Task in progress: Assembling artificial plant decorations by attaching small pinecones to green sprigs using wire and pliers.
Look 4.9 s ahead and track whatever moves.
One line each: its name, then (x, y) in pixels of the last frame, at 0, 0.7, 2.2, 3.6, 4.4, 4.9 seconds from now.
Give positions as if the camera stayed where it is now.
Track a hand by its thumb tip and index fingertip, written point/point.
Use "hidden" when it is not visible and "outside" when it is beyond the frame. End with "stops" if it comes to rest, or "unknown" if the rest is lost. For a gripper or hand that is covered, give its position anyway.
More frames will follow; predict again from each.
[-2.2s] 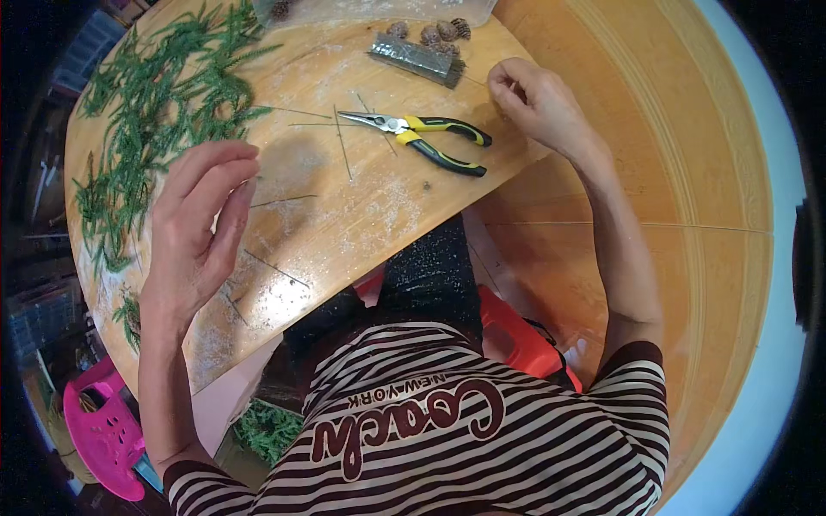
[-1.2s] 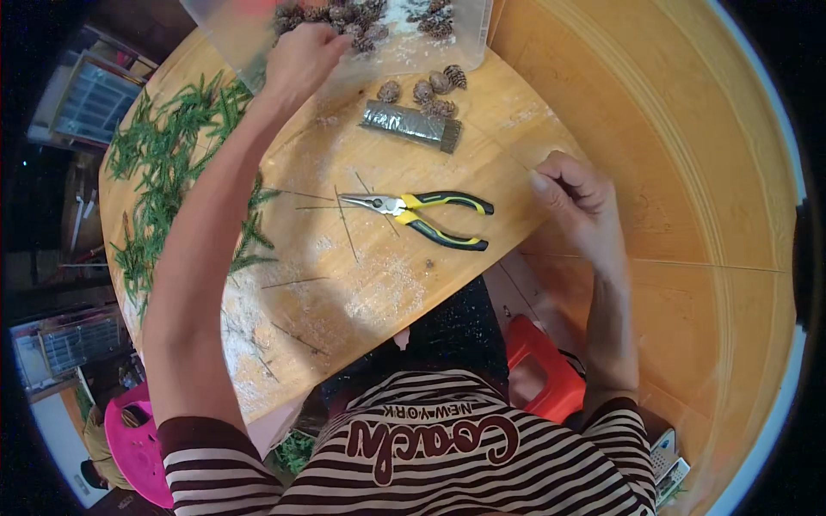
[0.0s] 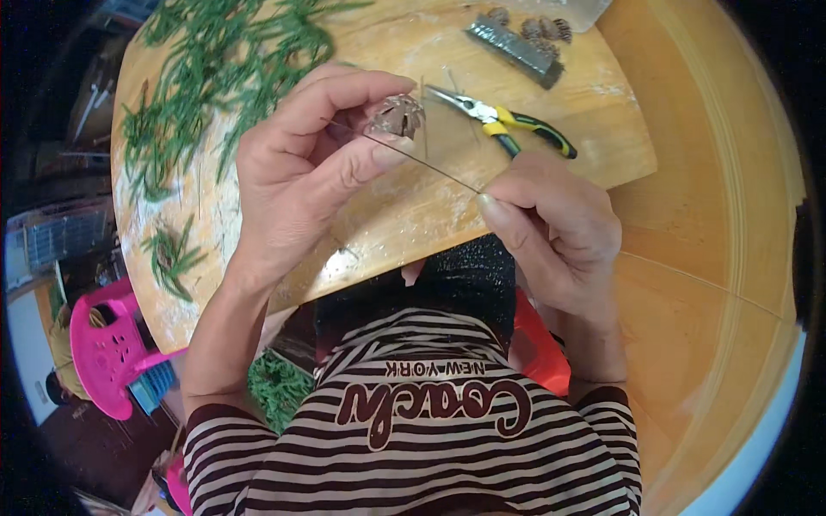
small brown pinecone: (396, 117) (377, 176) (399, 205) (444, 215) (457, 271) (456, 273)
thin floral wire: (432, 168) (375, 182) (382, 187) (427, 193) (463, 259) (463, 263)
left hand: (404, 150)/(402, 85) (385, 213)/(381, 140) (383, 216)/(402, 174) (434, 197)/(457, 196) (470, 279)/(476, 246) (454, 280)/(463, 245)
right hand: (494, 196)/(497, 198) (449, 233)/(456, 231) (461, 234)/(465, 239) (480, 251)/(482, 251) (467, 225)/(476, 231) (472, 213)/(487, 226)

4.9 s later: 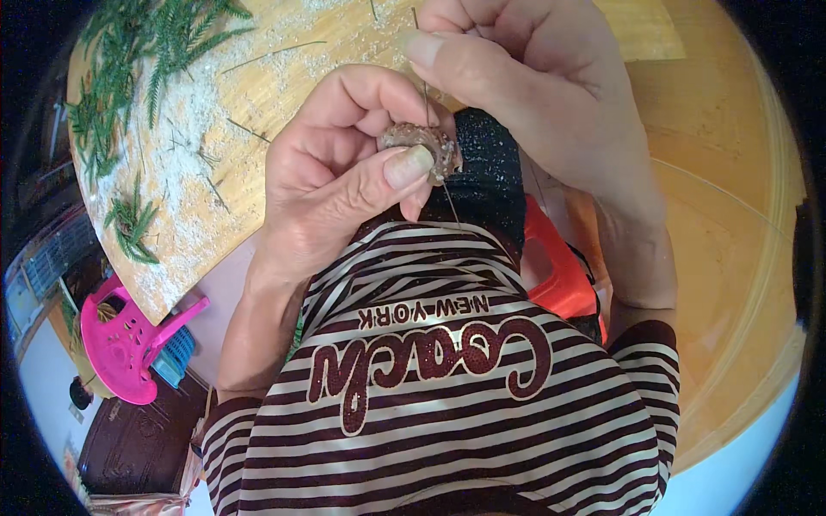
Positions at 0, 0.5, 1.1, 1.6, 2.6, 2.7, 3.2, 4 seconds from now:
small brown pinecone: (423, 148) (421, 136) (436, 146) (448, 144) (403, 97) (406, 95) (402, 106) (423, 178)
thin floral wire: (430, 129) (425, 122) (438, 128) (447, 134) (391, 89) (391, 89) (397, 97) (462, 191)
left hand: (417, 157)/(431, 108) (416, 144)/(406, 71) (418, 148)/(427, 83) (424, 120)/(445, 103) (370, 78)/(389, 58) (372, 76)/(388, 56) (369, 76)/(394, 59) (461, 177)/(456, 159)
right hand: (432, 49)/(460, 63) (449, 69)/(485, 92) (465, 73)/(510, 86) (466, 77)/(503, 86) (426, 171)/(448, 154) (425, 162)/(444, 151) (451, 156)/(477, 165) (520, 217)/(551, 222)

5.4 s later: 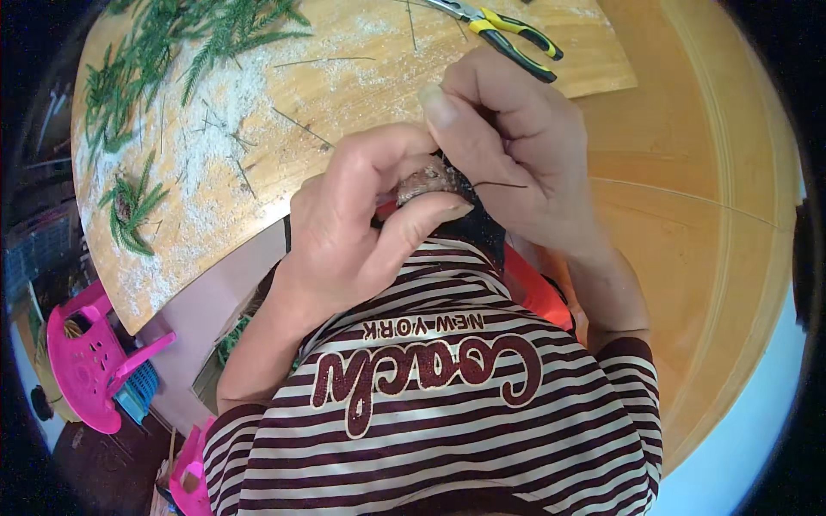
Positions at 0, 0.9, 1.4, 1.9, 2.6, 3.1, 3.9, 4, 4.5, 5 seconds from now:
small brown pinecone: (426, 184) (423, 182) (419, 189) (421, 195) (412, 200) (404, 178) (397, 155) (393, 158) (402, 146) (382, 132)
thin floral wire: (475, 184) (462, 195) (441, 167) (432, 171) (420, 176) (412, 173) (429, 133) (429, 124) (420, 112) (386, 104)
left hand: (454, 201)/(428, 139) (438, 194)/(428, 160) (425, 198)/(434, 175) (406, 185)/(438, 167) (395, 195)/(432, 183) (395, 174)/(433, 171) (413, 174)/(420, 153) (412, 166)/(414, 140) (412, 153)/(411, 123) (396, 145)/(389, 127)
right hand: (434, 106)/(453, 131) (449, 118)/(472, 140) (458, 140)/(474, 154) (433, 156)/(449, 165) (427, 191)/(426, 174) (446, 190)/(415, 160) (436, 159)/(441, 145) (432, 154)/(455, 135) (428, 133)/(445, 122) (420, 122)/(432, 110)

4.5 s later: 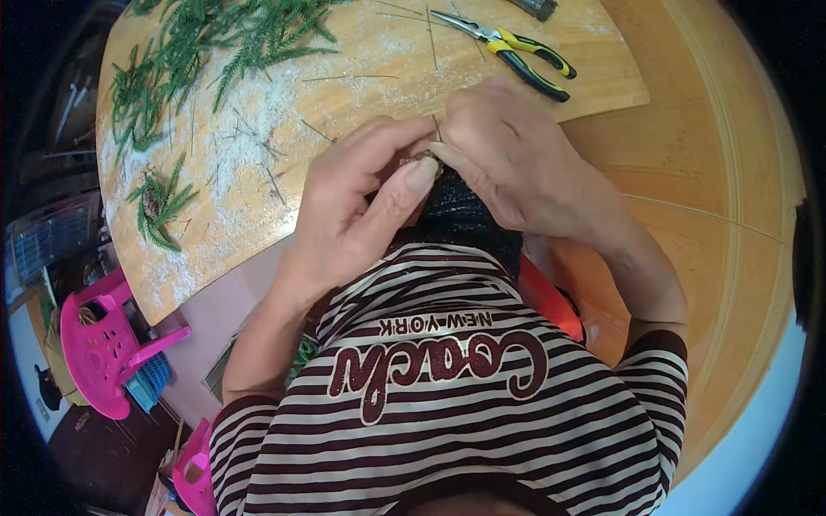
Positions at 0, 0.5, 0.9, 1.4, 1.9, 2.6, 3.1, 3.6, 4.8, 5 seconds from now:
small brown pinecone: (421, 164) (403, 149) (388, 152) (398, 182) (356, 153) (378, 134) (424, 108) (431, 102) (438, 98) (445, 90)
thin floral wire: (438, 133) (406, 124) (388, 127) (372, 127) (356, 127) (378, 120) (404, 91) (400, 77) (409, 74) (414, 62)
green artificial pine sprig: hidden hidden hidden hidden (269, 45) (269, 45) (269, 45) (269, 45) (234, 54) (237, 47)
left hand: (429, 171)/(429, 142) (415, 162)/(409, 145) (402, 160)/(393, 142) (411, 193)/(402, 174) (370, 170)/(343, 130) (353, 131)/(360, 111) (242, 78)/(256, 79) outside outside outside
right hand: (444, 151)/(459, 143) (438, 142)/(448, 130) (410, 140)/(432, 118) (411, 182)/(445, 168) (417, 150)/(409, 124) (388, 151)/(366, 116) (425, 121)/(418, 96) (425, 105)/(422, 74) (432, 102)/(432, 74) (438, 97)/(437, 70)

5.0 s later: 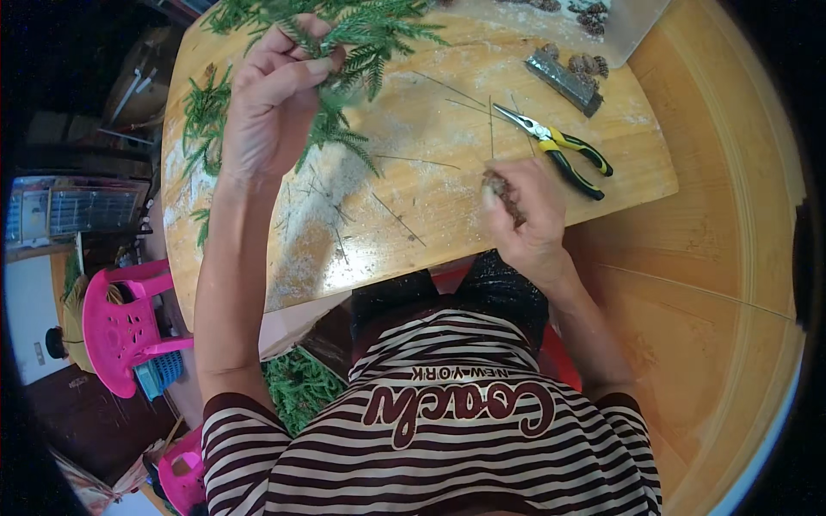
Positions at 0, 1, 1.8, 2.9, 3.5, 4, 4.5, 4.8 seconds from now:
small brown pinecone: (498, 188) (505, 146) (538, 152) (542, 159) (518, 176) (513, 177) (514, 173) (540, 209)
thin floral wire: (476, 160) (527, 88) hidden (550, 131) (530, 143) (518, 151) (521, 152) (497, 156)
green artificial pine sprig: (361, 36) (439, 118) (468, 138) (464, 172) (452, 169) (448, 166) (448, 163) (440, 168)
green artificial pine sprig: (332, 126) hidden (361, 129) stops
left hand: (315, 62)/(321, 27) (396, 105)/(422, 73) (435, 122)/(436, 129) (429, 160)/(435, 145) (397, 179)/(416, 164) (426, 157)/(441, 164) (418, 157)/(435, 164) (415, 159)/(425, 171)
right hand: (491, 192)/(494, 171) (524, 136)/(493, 110) (555, 138)/(527, 117) (563, 147)/(533, 130) (527, 179)/(502, 150) (508, 193)/(496, 160) (516, 183)/(506, 151) (538, 217)/(551, 188)

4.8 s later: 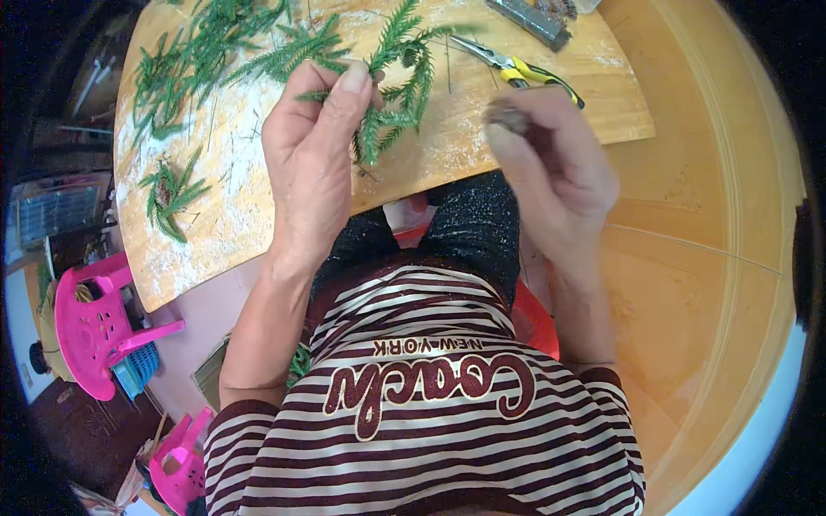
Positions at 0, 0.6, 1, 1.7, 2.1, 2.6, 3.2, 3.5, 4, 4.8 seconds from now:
small brown pinecone: (507, 119) (434, 111) (435, 128) (433, 138) (425, 149) (422, 155) (412, 157) (411, 151) (381, 144) hidden
thin floral wire: (453, 63) (399, 78) (402, 92) (393, 90) (395, 103) (404, 106) (418, 102) (424, 99) hidden hidden
green artificial pine sprig: (387, 77) (405, 98) (416, 106) (417, 107) (418, 121) (422, 125) (421, 131) (419, 123) (396, 124) (386, 150)
left hand: (358, 67)/(372, 84) (388, 92)/(390, 107) (400, 119)/(398, 110) (422, 128)/(400, 113) (409, 137)/(397, 124) (405, 130)/(395, 124) (410, 133)/(405, 122) (414, 131)/(410, 120) (393, 113)/(394, 121) (387, 157)/(369, 137)
right hand: (506, 129)/(518, 94) (433, 124)/(437, 89) (427, 143)/(447, 80) (413, 154)/(442, 103) (411, 166)/(430, 112) (436, 165)/(472, 117) (450, 112)/(455, 99) (442, 119)/(452, 106) (424, 122)/(410, 96) (418, 136)/(406, 121)

